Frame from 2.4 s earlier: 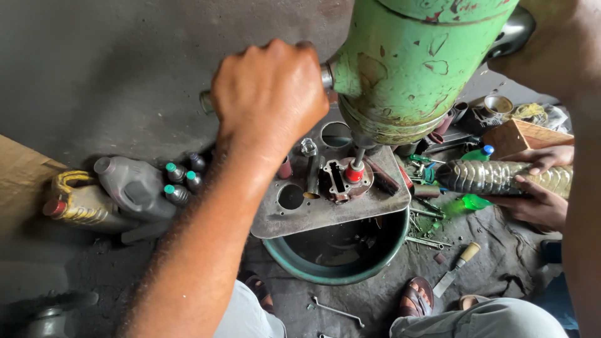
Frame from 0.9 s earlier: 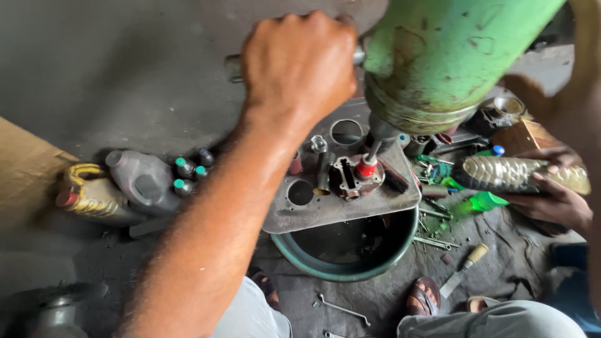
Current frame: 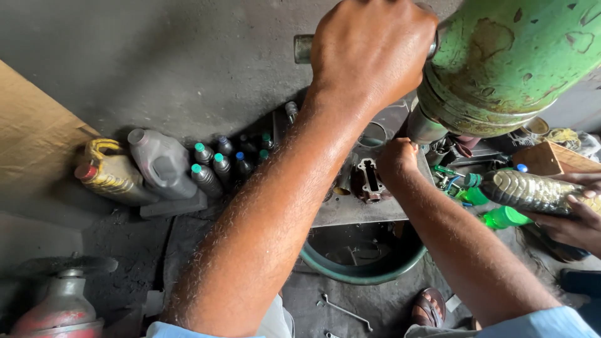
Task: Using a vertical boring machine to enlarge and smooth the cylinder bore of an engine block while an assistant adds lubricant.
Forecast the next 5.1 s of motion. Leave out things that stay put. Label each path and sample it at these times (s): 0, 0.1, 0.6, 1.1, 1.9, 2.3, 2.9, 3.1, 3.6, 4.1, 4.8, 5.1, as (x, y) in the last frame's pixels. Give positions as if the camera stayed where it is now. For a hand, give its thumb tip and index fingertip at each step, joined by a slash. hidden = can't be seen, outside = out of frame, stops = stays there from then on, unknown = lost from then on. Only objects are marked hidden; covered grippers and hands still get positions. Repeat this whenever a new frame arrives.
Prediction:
green two-handled boring machine: (502, 58) (505, 62) (510, 65) (486, 69) (512, 44) (506, 35) (504, 42) (505, 42) (494, 43) (486, 51) (484, 57) (486, 61)
left hand: (399, 47)/(402, 45) (399, 48)/(402, 46) (404, 43)/(405, 52) (398, 43)/(399, 61) (377, 56)/(380, 49) (382, 59)/(380, 46) (384, 57)/(387, 44) (386, 59)/(388, 47) (380, 61)/(383, 45) (378, 69)/(381, 52) (375, 71)/(378, 58) (372, 76)/(376, 61)
right hand: (374, 174)/(373, 165) (379, 173)/(379, 164) (407, 183)/(412, 171) (394, 177)/(392, 160) (577, 129)/outside (580, 50)/(600, 13) (574, 48)/(590, 5) (569, 48)/(585, 7) (565, 53)/(579, 14) (567, 60)/(589, 28) (572, 73)/(597, 41) (577, 78)/outside

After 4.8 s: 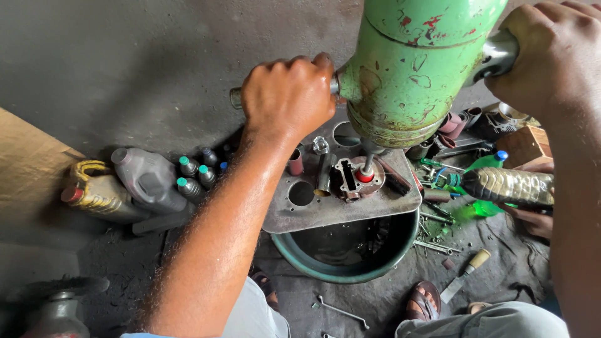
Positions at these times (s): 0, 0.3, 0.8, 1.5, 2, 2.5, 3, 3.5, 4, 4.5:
green two-handled boring machine: (411, 62) (414, 65) (419, 70) (414, 69) (417, 58) (430, 56) (434, 54) (420, 61) (415, 66) (408, 70)
left hand: (312, 82)/(314, 70) (311, 87)/(313, 73) (312, 89)/(317, 73) (311, 85)/(312, 81) (312, 67)/(311, 63) (314, 64)/(314, 63) (314, 53)/(313, 53) (312, 64)/(311, 53) (311, 72)/(311, 59) (307, 83)/(310, 70)
right hand: (497, 69)/(511, 39) (502, 73)/(516, 48) (499, 77)/(510, 50) (494, 78)/(505, 46) (500, 62)/(504, 27) (527, 55)/(539, 24) (531, 45)/(533, 41) (509, 60)/(513, 48) (498, 66)/(505, 40) (489, 83)/(491, 42)

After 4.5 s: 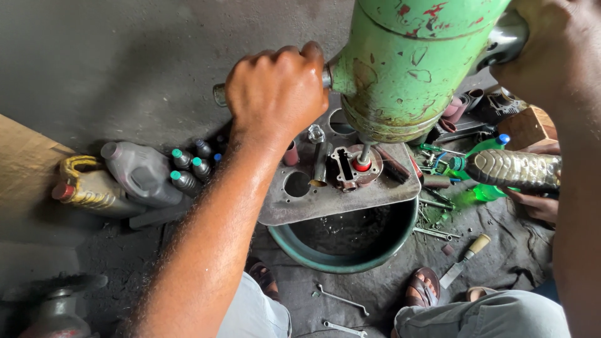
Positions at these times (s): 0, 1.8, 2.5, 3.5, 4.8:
green two-handled boring machine: (408, 56) hidden hidden (410, 69) (429, 16)
left hand: (301, 73)/(304, 60) (295, 42)/(294, 32) (311, 62)/(300, 37) (306, 100)/(306, 90) (298, 47)/(293, 36)
right hand: (494, 69)/(496, 24) (533, 43)/(543, 46) (508, 47)/(513, 38) (509, 78)/(516, 57) (541, 21)/outside

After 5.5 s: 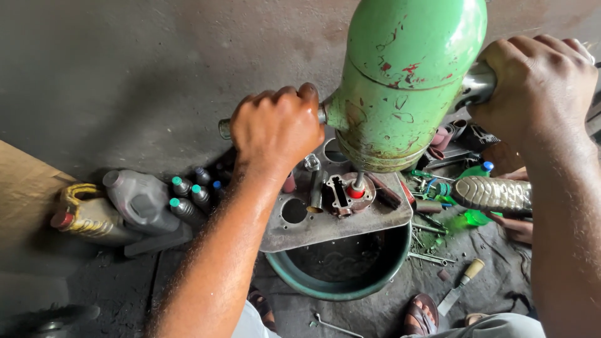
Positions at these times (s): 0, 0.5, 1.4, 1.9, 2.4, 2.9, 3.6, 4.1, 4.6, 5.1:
green two-handled boring machine: (400, 86) (398, 101) (415, 73) (404, 73) (403, 80) (402, 99) (405, 79) (413, 73) (401, 90) (404, 102)
left hand: (298, 109)/(299, 97) (303, 123)/(304, 117) (299, 94)/(295, 89) (293, 93)/(294, 81) (298, 103)/(298, 95) (304, 123)/(304, 118) (292, 100)/(288, 99) (306, 105)/(298, 103) (306, 117)/(306, 101) (308, 129)/(304, 127)
right hand: (485, 98)/(495, 75) (480, 109)/(487, 89) (505, 84)/(519, 49) (491, 79)/(507, 59) (485, 95)/(500, 76) (482, 103)/(487, 81) (494, 91)/(509, 65) (507, 82)/(518, 50) (497, 115)/(512, 96) (489, 105)/(498, 92)

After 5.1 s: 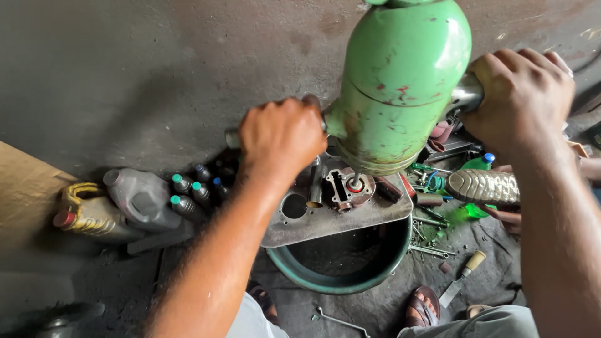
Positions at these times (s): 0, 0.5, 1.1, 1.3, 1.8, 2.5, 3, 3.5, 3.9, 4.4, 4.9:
green two-handled boring machine: (396, 94) (395, 70) (405, 66) (398, 72) (396, 83) (397, 83) (408, 67) (396, 73) (395, 85) (401, 87) (396, 68)
left hand: (302, 122)/(298, 121) (293, 96)/(286, 104) (309, 97)/(297, 95) (308, 111)/(288, 104) (300, 117)/(291, 107) (288, 113)/(288, 121) (313, 101)/(298, 98) (300, 102)/(290, 91) (293, 109)/(291, 96) (300, 117)/(297, 121) (290, 97)/(284, 96)
right hand: (481, 96)/(489, 82) (483, 80)/(490, 47) (475, 64)/(481, 32) (477, 72)/(491, 48) (476, 100)/(487, 68) (471, 94)/(484, 61) (479, 65)/(483, 29) (479, 72)/(491, 46) (480, 102)/(492, 74) (474, 88)/(488, 67) (485, 73)/(491, 33)

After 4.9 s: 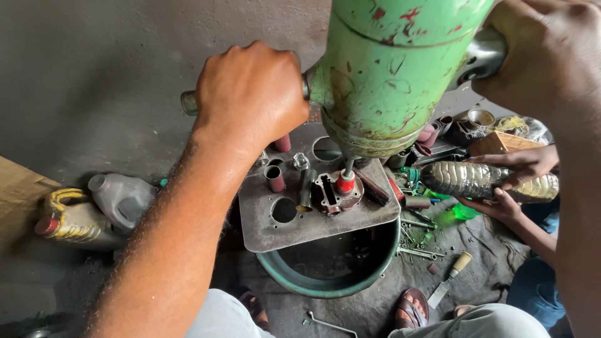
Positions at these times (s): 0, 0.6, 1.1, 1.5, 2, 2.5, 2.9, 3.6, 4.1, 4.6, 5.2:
green two-handled boring machine: (389, 66) (386, 72) (383, 86) (394, 85) (395, 65) (397, 68) (391, 80) (402, 75) (405, 62) (394, 73) (398, 89)
left hand: (282, 96)/(276, 95) (292, 106)/(282, 92) (287, 116)/(282, 104) (296, 122)/(295, 131) (299, 101)/(286, 95) (304, 100)/(290, 85) (293, 106)/(290, 88) (285, 103)/(288, 109) (297, 84)/(287, 79) (293, 97)/(286, 85) (293, 115)/(294, 107)
right hand: (478, 70)/(483, 29) (482, 79)/(498, 62) (477, 88)/(487, 79) (461, 87)/(477, 59) (479, 65)/(485, 25) (481, 71)/(493, 41) (487, 93)/(498, 76) (473, 74)/(486, 47) (483, 66)/(488, 20) (482, 82)/(499, 58) (472, 91)/(485, 69)

